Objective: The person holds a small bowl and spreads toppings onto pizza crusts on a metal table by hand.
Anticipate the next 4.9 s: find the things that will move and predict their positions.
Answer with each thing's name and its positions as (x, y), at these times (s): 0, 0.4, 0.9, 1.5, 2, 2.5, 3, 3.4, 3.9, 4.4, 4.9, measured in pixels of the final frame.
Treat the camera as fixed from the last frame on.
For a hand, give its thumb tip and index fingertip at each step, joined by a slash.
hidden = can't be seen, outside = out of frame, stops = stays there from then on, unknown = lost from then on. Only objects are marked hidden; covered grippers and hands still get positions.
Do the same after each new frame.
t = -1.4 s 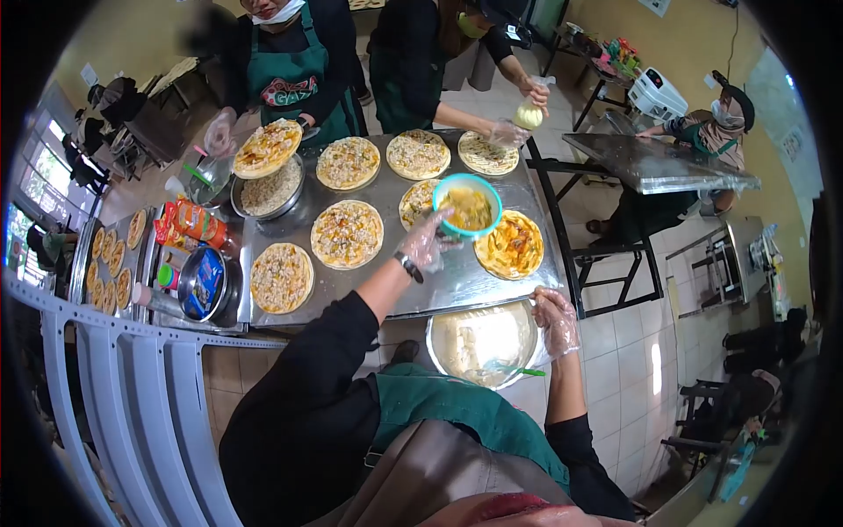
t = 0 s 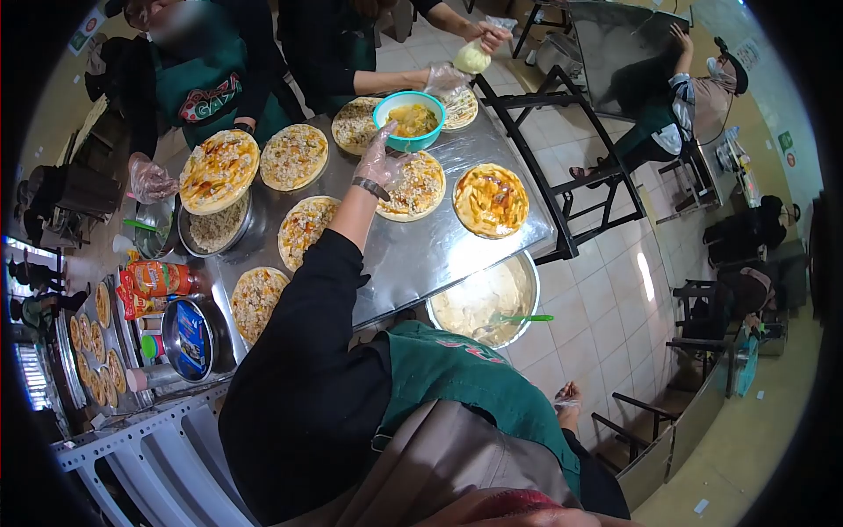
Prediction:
small teal bowl of toppings: (410, 121) (406, 117) (389, 117) (412, 153) (402, 248) (396, 253) stops
left hand: (393, 122)/(396, 122) (389, 120)/(391, 118) (376, 118)/(375, 117) (397, 162)/(399, 158) (392, 264)/(389, 259) (503, 262)/(490, 237) (466, 369)/(453, 355) (504, 351)/(499, 331) (524, 487)/(522, 477) outside (395, 443)/(385, 433)
right hand: (575, 380)/(573, 380) (587, 370)/(585, 369) (590, 367)/(587, 366) (588, 368)/(586, 367) (589, 351)/(589, 351) (593, 339)/(592, 342) (583, 346)/(582, 345) (584, 308)/(584, 312) (594, 352)/(592, 354) (602, 350)/(599, 350) (597, 305)/(594, 300)

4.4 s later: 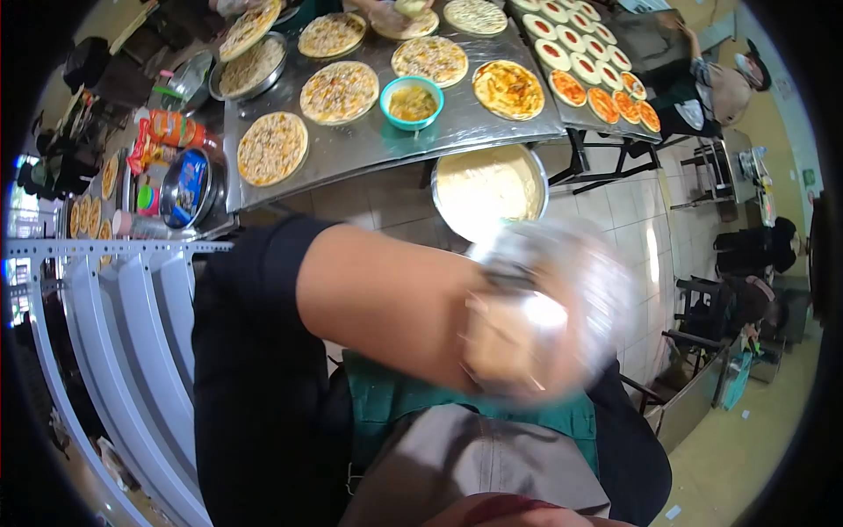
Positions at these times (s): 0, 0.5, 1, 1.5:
left hand: (504, 364)/(508, 360) (369, 318)/(361, 306) (394, 318)/(389, 308) (471, 226)/(457, 191)
right hand: (607, 264)/(605, 265) (606, 204)/(603, 200) (621, 178)/(611, 171) (551, 161)/(521, 159)

